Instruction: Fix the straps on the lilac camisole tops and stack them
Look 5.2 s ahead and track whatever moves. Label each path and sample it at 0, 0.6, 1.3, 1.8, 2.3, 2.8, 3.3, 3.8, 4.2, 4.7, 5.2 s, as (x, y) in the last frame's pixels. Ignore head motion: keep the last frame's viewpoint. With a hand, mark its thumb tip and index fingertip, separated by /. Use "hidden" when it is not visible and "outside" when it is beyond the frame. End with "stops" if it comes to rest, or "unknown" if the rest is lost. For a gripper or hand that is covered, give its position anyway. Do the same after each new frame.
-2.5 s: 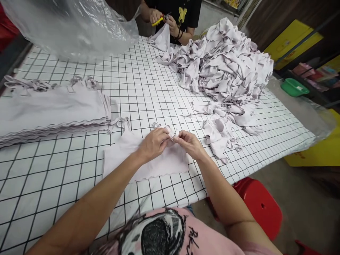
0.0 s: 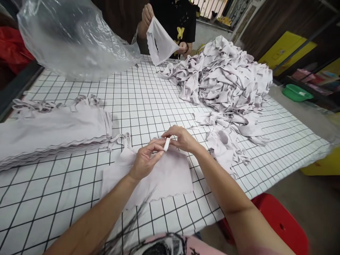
lilac camisole top: (150, 177) (150, 177) (150, 179) (148, 179) (148, 180) (148, 181) (147, 180) (148, 178) (148, 177) (150, 184) (145, 183)
left hand: (164, 152)/(164, 153) (167, 149)/(165, 153) (165, 154)/(167, 155) (166, 165)/(162, 164) (164, 164)/(161, 169) (164, 165)/(163, 167) (167, 165)/(163, 167) (167, 164)/(165, 153) (175, 173)/(176, 157) (152, 169)/(159, 162) (142, 176)/(148, 160)
right hand: (166, 141)/(162, 138) (164, 135)/(165, 128) (168, 153)/(168, 152) (166, 159)/(165, 160) (164, 162)/(163, 163) (167, 162)/(165, 163) (171, 152)/(170, 155) (165, 129)/(168, 130) (166, 132)/(172, 132) (141, 136)/(147, 141) (125, 144)/(131, 146)

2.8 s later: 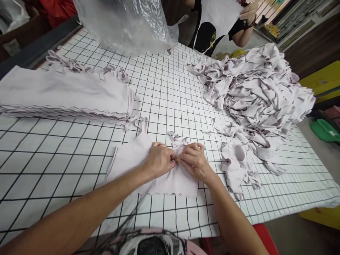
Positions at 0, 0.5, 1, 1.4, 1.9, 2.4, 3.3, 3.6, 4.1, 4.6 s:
left hand: (175, 161)/(173, 163) (178, 162)/(174, 163) (177, 162)/(179, 150) (184, 173)/(188, 157) (166, 162)/(173, 157) (152, 165)/(161, 152) (151, 165)/(160, 153) (152, 165)/(161, 151) (152, 165)/(161, 151) (148, 161)/(140, 167)
right hand: (180, 159)/(177, 160) (187, 151)/(184, 154) (184, 125)/(187, 127) (183, 129)/(190, 130) (163, 125)/(166, 132) (142, 127)/(147, 131) (137, 131)/(137, 133) (134, 104)/(136, 112) (151, 181)/(146, 174) (145, 144)/(147, 148)

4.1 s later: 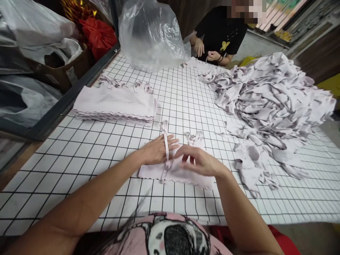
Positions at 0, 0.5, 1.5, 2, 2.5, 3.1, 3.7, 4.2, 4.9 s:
lilac camisole top: (176, 168) (177, 164) (184, 159) (184, 157) (179, 156) (175, 156) (173, 156) (172, 156) (171, 157)
left hand: (173, 158)/(180, 147) (171, 155)/(164, 159) (177, 146)/(178, 140) (176, 143)/(174, 149) (168, 144)/(168, 144) (169, 150)/(164, 152) (166, 150)/(162, 154) (167, 150)/(164, 153) (167, 150)/(166, 153)
right hand: (179, 165)/(173, 161) (168, 140)/(170, 143) (179, 128)/(174, 129) (181, 131)/(182, 126) (172, 140)/(170, 141) (171, 145)/(172, 148) (170, 146)/(171, 149) stops

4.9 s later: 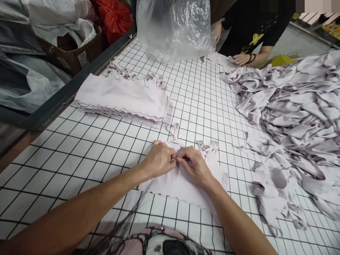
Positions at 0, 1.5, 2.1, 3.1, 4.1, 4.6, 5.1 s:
lilac camisole top: (181, 181) (188, 181) (197, 181) (200, 210) stops
lilac camisole top: (278, 190) (278, 190) (278, 190) (230, 181) (206, 141) (206, 153) (226, 149)
left hand: (174, 161)/(173, 163) (169, 163)/(164, 161) (182, 170)/(191, 153) (298, 198)/(275, 195) unknown
right hand: (180, 159)/(180, 161) (170, 119)/(179, 123) (184, 130)/(183, 123) outside/(335, 179) outside/(298, 172) (295, 153)/(253, 152) unknown

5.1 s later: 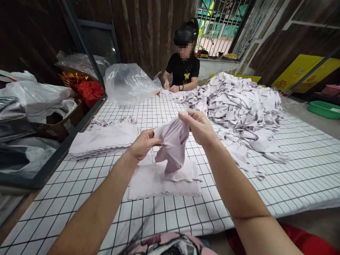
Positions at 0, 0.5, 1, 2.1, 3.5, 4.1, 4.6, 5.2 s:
lilac camisole top: (173, 144) (183, 125) (178, 122) (162, 168) (158, 169) (159, 144) (147, 145) (164, 148)
left hand: (167, 140)/(167, 136) (170, 131)/(171, 125) (179, 148)/(180, 152) (142, 166)/(136, 160) (143, 151)/(147, 150) (147, 135)/(152, 118) (145, 136)/(151, 122) (155, 140)/(150, 134)
right hand: (177, 113)/(184, 125) (184, 73)/(190, 86) (193, 70)/(200, 82) (180, 159)/(183, 158) unknown

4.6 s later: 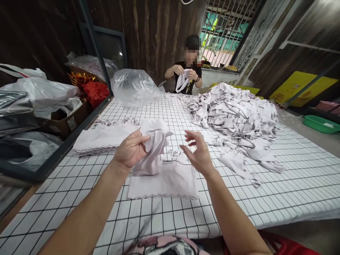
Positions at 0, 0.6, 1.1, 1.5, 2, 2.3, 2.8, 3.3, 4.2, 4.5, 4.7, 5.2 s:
lilac camisole top: (152, 145) (167, 149) (168, 150) (166, 169) (158, 169) (152, 170) (150, 174) (147, 171) (159, 145) (153, 182) (149, 180) (160, 145)
left hand: (151, 136)/(157, 124) (160, 141)/(155, 135) (151, 151)/(147, 155) (154, 167)/(150, 164) (132, 178)/(136, 173) (122, 177)/(120, 174) (129, 182)/(124, 180) (124, 169)/(121, 169) (118, 140)/(123, 133) (132, 155)/(133, 152) (140, 155)/(143, 152) (136, 146)/(136, 143)
right hand: (182, 146)/(184, 133) (175, 119)/(173, 123) (173, 113)/(186, 125) (185, 152)/(188, 154) (181, 162)/(180, 158) (185, 163)/(182, 160) (178, 166)/(173, 159) (176, 162)/(173, 162) (203, 153)/(199, 151) (177, 174)/(175, 169) (154, 159)/(149, 145) (158, 112)/(163, 115)

